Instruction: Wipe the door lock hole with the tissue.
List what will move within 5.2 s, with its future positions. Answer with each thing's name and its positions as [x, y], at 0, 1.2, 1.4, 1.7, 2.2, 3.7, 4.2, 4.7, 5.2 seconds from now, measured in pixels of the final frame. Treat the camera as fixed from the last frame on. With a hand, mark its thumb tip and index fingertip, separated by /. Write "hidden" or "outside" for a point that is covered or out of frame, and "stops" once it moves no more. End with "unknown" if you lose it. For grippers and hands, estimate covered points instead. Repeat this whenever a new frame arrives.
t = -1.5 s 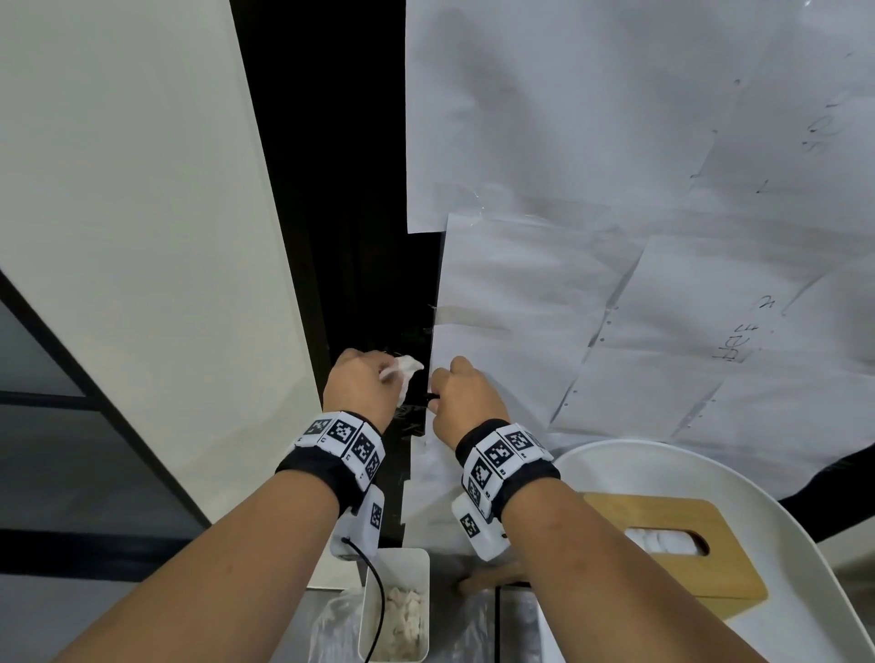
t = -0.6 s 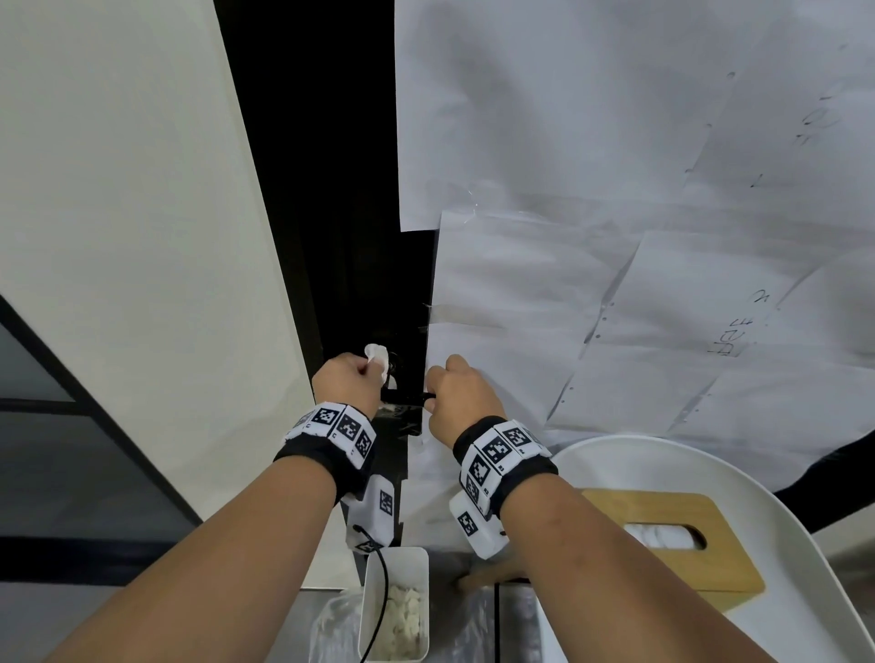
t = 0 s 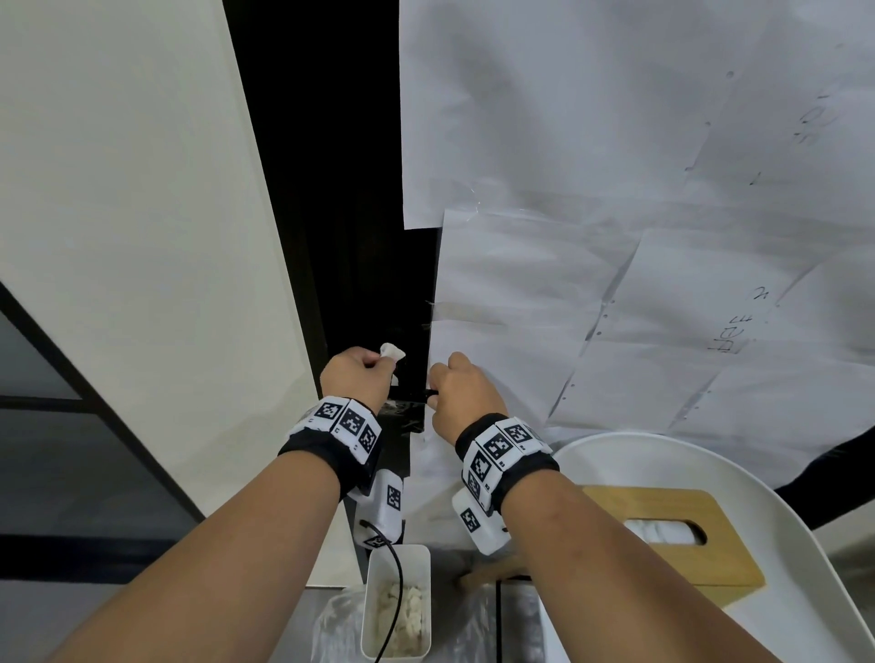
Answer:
crumpled white tissue: [391, 354] [380, 355] [380, 360] [400, 362] [399, 362] [383, 374] [375, 369] [387, 378] [386, 381]
left hand: [390, 349]/[386, 365] [376, 348]/[370, 374] [375, 356]/[371, 379] [386, 364]/[391, 363] [399, 364]/[379, 361] [385, 377]/[385, 398] [357, 367]/[365, 380] [394, 393]/[385, 387] [370, 399]/[375, 391]

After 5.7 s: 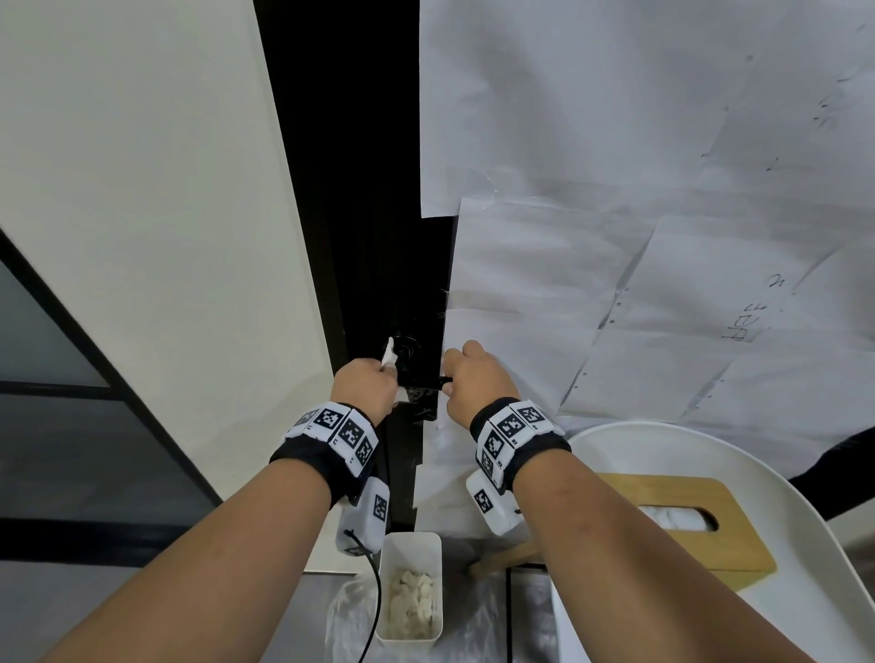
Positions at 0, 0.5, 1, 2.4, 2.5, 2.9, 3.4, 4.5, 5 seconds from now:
crumpled white tissue: [390, 357] [411, 350] [411, 353] [403, 354] [403, 354] [405, 350] [404, 352] [390, 360] [411, 376]
left hand: [390, 364]/[388, 391] [396, 335]/[392, 367] [407, 350]/[393, 371] [401, 352]/[403, 383] [397, 350]/[392, 381] [408, 356]/[394, 373] [409, 358]/[391, 370] [386, 355]/[382, 357] [392, 379]/[402, 364]

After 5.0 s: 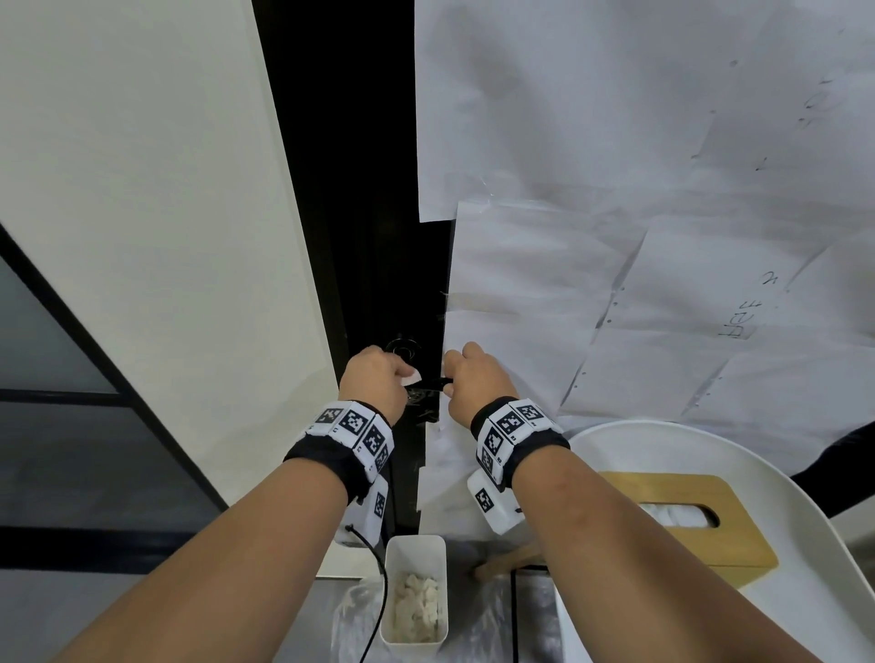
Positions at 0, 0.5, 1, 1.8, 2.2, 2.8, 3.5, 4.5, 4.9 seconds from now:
crumpled white tissue: [412, 377] [416, 369] [405, 373] [408, 376] [412, 381] [425, 387] [478, 388] [475, 394] [425, 399]
left hand: [393, 381]/[403, 366] [404, 364]/[411, 355] [397, 365]/[397, 360] [391, 353]/[403, 353] [399, 370]/[405, 358] [397, 367]/[408, 353] [411, 375]/[409, 367] [412, 378]/[412, 369] [405, 376]/[416, 371]
right hand: [450, 384]/[452, 374] [451, 385]/[452, 373] [451, 384]/[452, 373] [417, 373]/[422, 362] [416, 378]/[416, 367] [433, 385]/[430, 379] [495, 388]/[491, 387] [482, 392]/[490, 412] [443, 406]/[434, 416]

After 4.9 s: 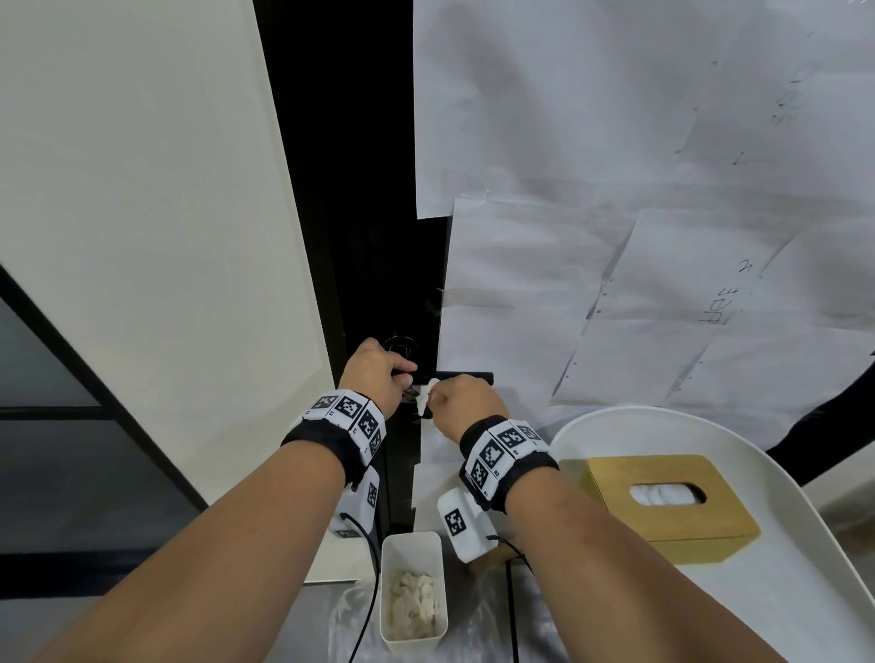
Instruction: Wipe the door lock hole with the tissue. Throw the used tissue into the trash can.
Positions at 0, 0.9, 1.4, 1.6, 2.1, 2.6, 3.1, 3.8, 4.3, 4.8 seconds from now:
crumpled white tissue: [425, 395] [452, 378] [424, 375] [460, 379] [436, 375] [442, 379] [443, 383] [441, 457] [423, 532] [411, 575]
left hand: [404, 373]/[414, 367] [402, 370]/[405, 363] [400, 373]/[396, 361] [399, 373]/[396, 361] [406, 371]/[415, 359] [436, 372]/[434, 369] [437, 375]/[435, 369] [434, 458]/[430, 459] [414, 528]/[412, 526] [401, 574]/[403, 569]
right hand: [444, 401]/[435, 412] [479, 384]/[470, 388] [443, 389]/[437, 386] [484, 386]/[475, 389] [452, 381]/[448, 371] [451, 382]/[452, 370] [446, 382]/[452, 378] [455, 463]/[455, 456] [438, 530]/[429, 522] [424, 575]/[413, 568]

